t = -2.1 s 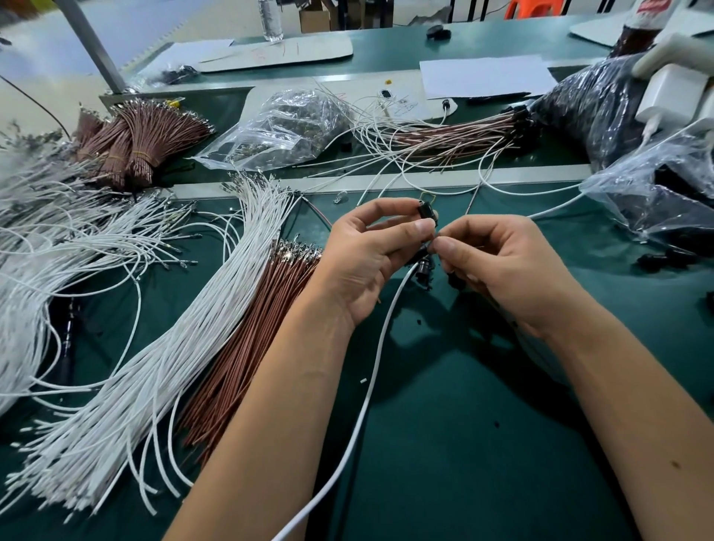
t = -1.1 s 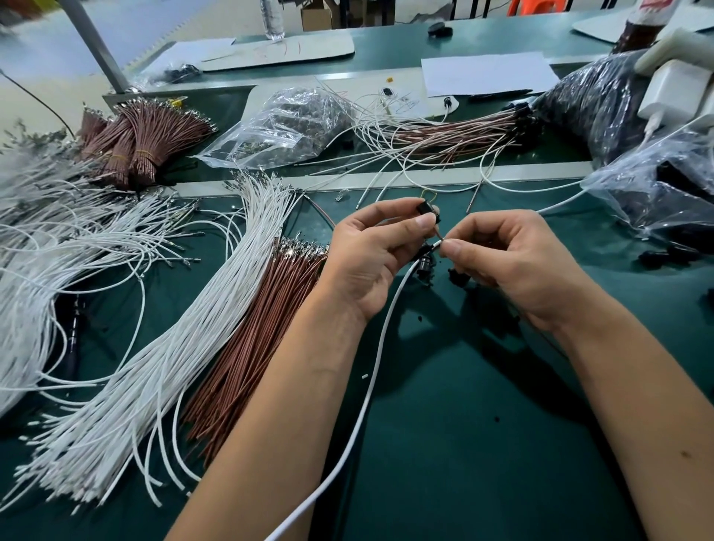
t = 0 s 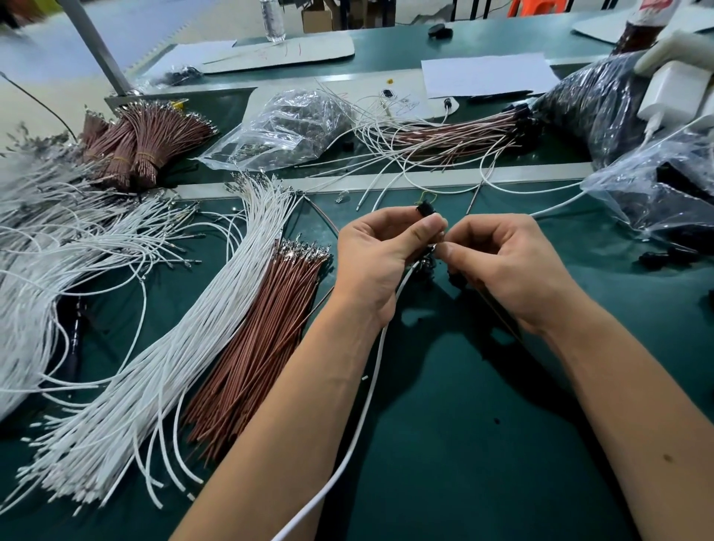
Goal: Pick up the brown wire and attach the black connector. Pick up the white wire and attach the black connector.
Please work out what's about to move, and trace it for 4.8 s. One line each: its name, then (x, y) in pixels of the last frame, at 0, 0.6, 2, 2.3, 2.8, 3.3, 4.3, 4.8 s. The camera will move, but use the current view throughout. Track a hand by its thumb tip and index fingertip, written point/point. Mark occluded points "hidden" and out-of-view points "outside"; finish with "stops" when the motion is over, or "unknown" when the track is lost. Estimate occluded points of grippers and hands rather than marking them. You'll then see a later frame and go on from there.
small black connector: (426, 210) (253, 183) (342, 175) (348, 180) (416, 203) (414, 221) stops
short brown wire: (482, 292) (341, 264) (360, 312) (360, 320) (390, 333) (373, 319) (379, 303) (372, 303)
thin white wire: hidden (317, 223) (407, 121) (522, 56) (475, 161) (557, 164) (572, 225) (572, 226)
left hand: (441, 226)/(433, 221) (276, 193)/(271, 196) (347, 178)/(336, 175) (357, 187)/(344, 180) (418, 213)/(410, 211) (414, 240)/(414, 222) (413, 237)/(420, 213) (413, 241)/(417, 217)
right hand: (435, 250)/(442, 260) (330, 207)/(328, 224) (353, 151)/(348, 163) (464, 69)/(454, 89) (426, 203)/(426, 212) (482, 182)/(485, 181) (460, 180)/(469, 180) (454, 185)/(462, 180)

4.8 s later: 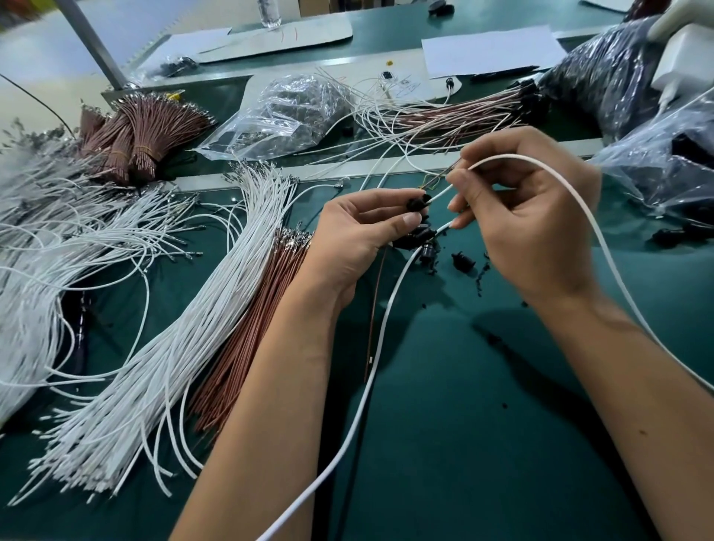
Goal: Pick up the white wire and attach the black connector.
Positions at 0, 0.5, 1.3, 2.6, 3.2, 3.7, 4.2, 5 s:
small black connector: (417, 204) (431, 214) (401, 176) (372, 175) (406, 191) (393, 182) (419, 194) (430, 194)
short brown wire: (376, 290) (381, 319) (393, 297) (396, 296) (417, 312) (417, 302) (421, 318) (425, 302)
thin white wire: (582, 203) (577, 209) (495, 271) (449, 368) (453, 369) (470, 366) (481, 374) (485, 370)
left hand: (415, 225)/(419, 200) (432, 233)/(431, 218) (404, 189)/(400, 186) (383, 188)/(381, 181) (416, 204)/(408, 192) (405, 197)/(399, 185) (427, 213)/(426, 192) (447, 222)/(438, 184)
right hand: (458, 164)/(466, 158) (430, 203)/(442, 205) (415, 234)/(428, 249) (415, 307)/(427, 335) (411, 222)/(420, 239) (413, 255)/(420, 267) (415, 241)/(419, 252) (426, 212)/(434, 215)

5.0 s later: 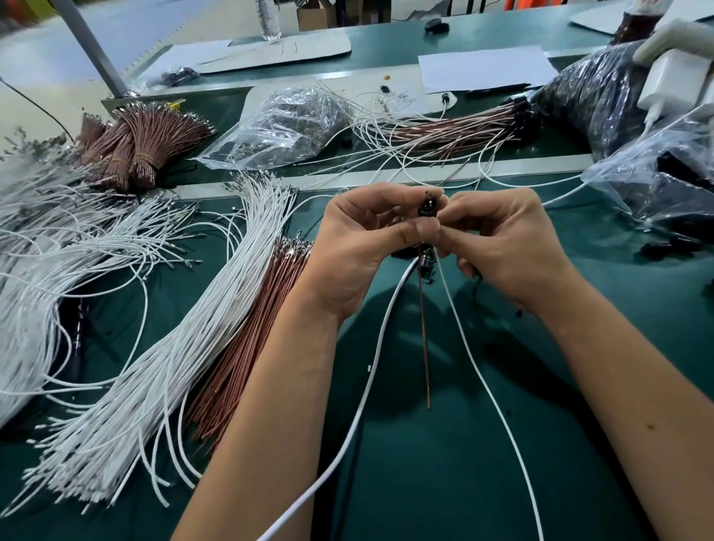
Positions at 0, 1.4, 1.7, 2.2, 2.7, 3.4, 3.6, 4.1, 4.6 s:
small black connector: (428, 207) (428, 205) (427, 208) (429, 209) (432, 209) (437, 212) (433, 197) (415, 185) (409, 201)
short brown wire: (423, 312) (422, 306) (422, 308) (419, 308) (430, 308) (404, 302) (411, 300) (421, 304) (467, 311)
thin white wire: (482, 379) (486, 384) (486, 384) (487, 387) (488, 386) (481, 385) (478, 380) (493, 367) (510, 370)
left hand: (444, 234)/(436, 198) (441, 232)/(440, 195) (437, 235)/(439, 204) (436, 236)/(441, 205) (442, 230)/(446, 198) (448, 240)/(447, 210) (443, 226)/(440, 201) (435, 211)/(425, 193) (420, 213)/(417, 209)
right hand: (424, 225)/(431, 227) (425, 222)/(429, 207) (422, 223)/(427, 212) (425, 225)/(424, 208) (425, 227)/(424, 219) (418, 232)/(417, 215) (420, 228)/(418, 221) (418, 229)/(417, 230) (423, 225)/(425, 233)

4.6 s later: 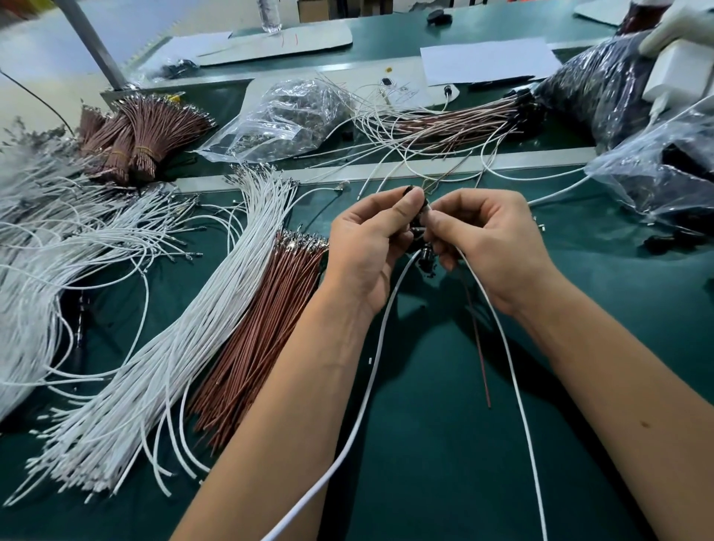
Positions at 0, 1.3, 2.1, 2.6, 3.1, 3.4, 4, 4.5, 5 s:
small black connector: (411, 193) (442, 195) (447, 193) (448, 197) (449, 201) (453, 198) (454, 208) (450, 208) (416, 190)
short brown wire: (469, 303) (469, 295) (472, 295) (472, 301) (470, 295) (477, 301) (477, 306) (476, 304) (491, 293)
thin white wire: (511, 363) (493, 366) (496, 365) (495, 367) (496, 369) (499, 367) (500, 374) (501, 372) (528, 351)
left hand: (421, 205)/(419, 201) (453, 221)/(443, 192) (454, 217)/(445, 186) (456, 219)/(447, 182) (457, 223)/(449, 174) (464, 214)/(454, 183) (473, 216)/(458, 179) (468, 218)/(451, 184) (415, 188)/(417, 199)
right hand: (424, 217)/(426, 225) (436, 211)/(440, 200) (439, 208)/(429, 205) (441, 215)/(430, 219) (442, 217)/(442, 204) (448, 214)/(447, 206) (446, 224)/(437, 211) (442, 225)/(436, 201) (442, 216)/(436, 223)

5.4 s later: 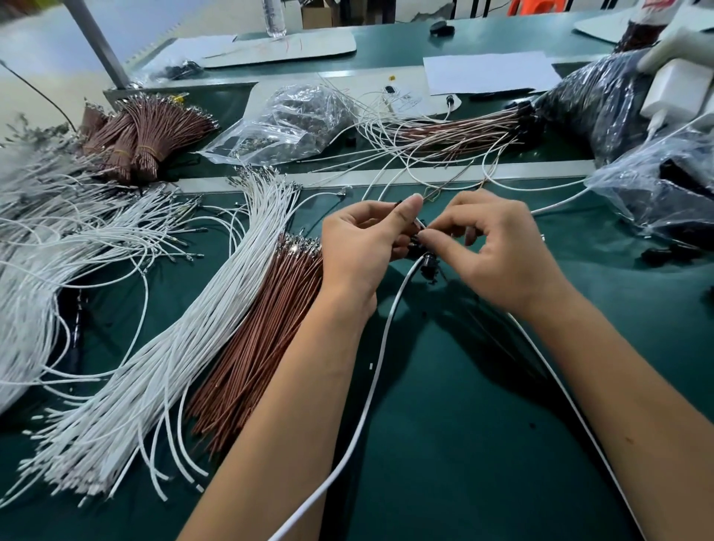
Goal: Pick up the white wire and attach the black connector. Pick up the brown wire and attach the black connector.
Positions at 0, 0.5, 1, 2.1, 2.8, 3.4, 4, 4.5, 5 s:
small black connector: (408, 214) (411, 224) (416, 228) (443, 209) (430, 201) (422, 195) (387, 191) (341, 196) (337, 185)
short brown wire: (491, 305) (502, 328) (507, 326) (473, 297) (477, 303) (442, 307) (365, 305) (358, 327) (354, 321)
thin white wire: (544, 359) (545, 371) (549, 368) (528, 339) (550, 334) (554, 344) (429, 370) (408, 367) (400, 353)
tiny metal contact clip: (345, 192) (345, 192) (345, 192) hidden hidden hidden hidden hidden (348, 171)
left hand: (420, 206)/(412, 221) (422, 217)/(415, 237) (420, 219)/(414, 235) (459, 229)/(449, 175) (444, 223)/(438, 174) (426, 211)/(431, 199) (384, 196)/(389, 202) (343, 196)/(344, 203) (343, 191)/(345, 192)
right hand: (422, 236)/(425, 241) (422, 245)/(426, 254) (421, 253)/(424, 260) (440, 220)/(444, 235) (443, 237)/(466, 242) (515, 195)/(521, 225) (564, 214)/(552, 214) (390, 187)/(380, 182) (358, 174)/(355, 174)

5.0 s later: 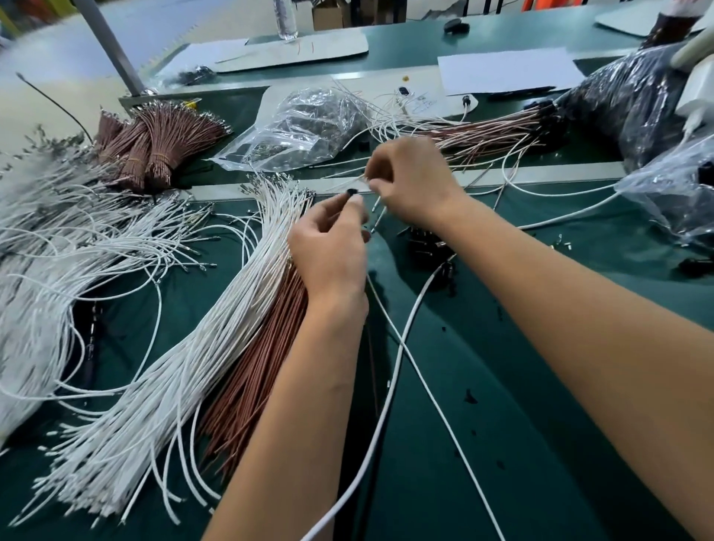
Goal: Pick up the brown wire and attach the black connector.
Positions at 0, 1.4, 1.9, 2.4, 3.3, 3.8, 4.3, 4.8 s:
small black connector: (351, 194) (472, 242) (471, 241) (471, 247) (468, 243) (477, 235) (471, 240) (476, 229)
thin white wire: (417, 368) (389, 405) (387, 408) (383, 410) (382, 407) (394, 406) (388, 407) (398, 400)
tiny metal contact clip: (364, 180) (494, 239) (488, 239) (488, 246) (483, 243) (497, 232) (487, 239) hidden
left hand: (358, 200)/(360, 201) (462, 251)/(468, 243) (461, 253)/(468, 241) (461, 256)/(462, 248) (461, 254)/(459, 239) (470, 252)/(467, 238) (464, 257)/(463, 244) (471, 246)/(469, 233)
right hand: (373, 180)/(370, 181) (489, 245)/(489, 227) (482, 235)/(480, 231) (484, 251)/(482, 241) (477, 247)/(479, 241) (496, 224)/(485, 226) (476, 227)/(478, 237) (488, 215)/(482, 225)

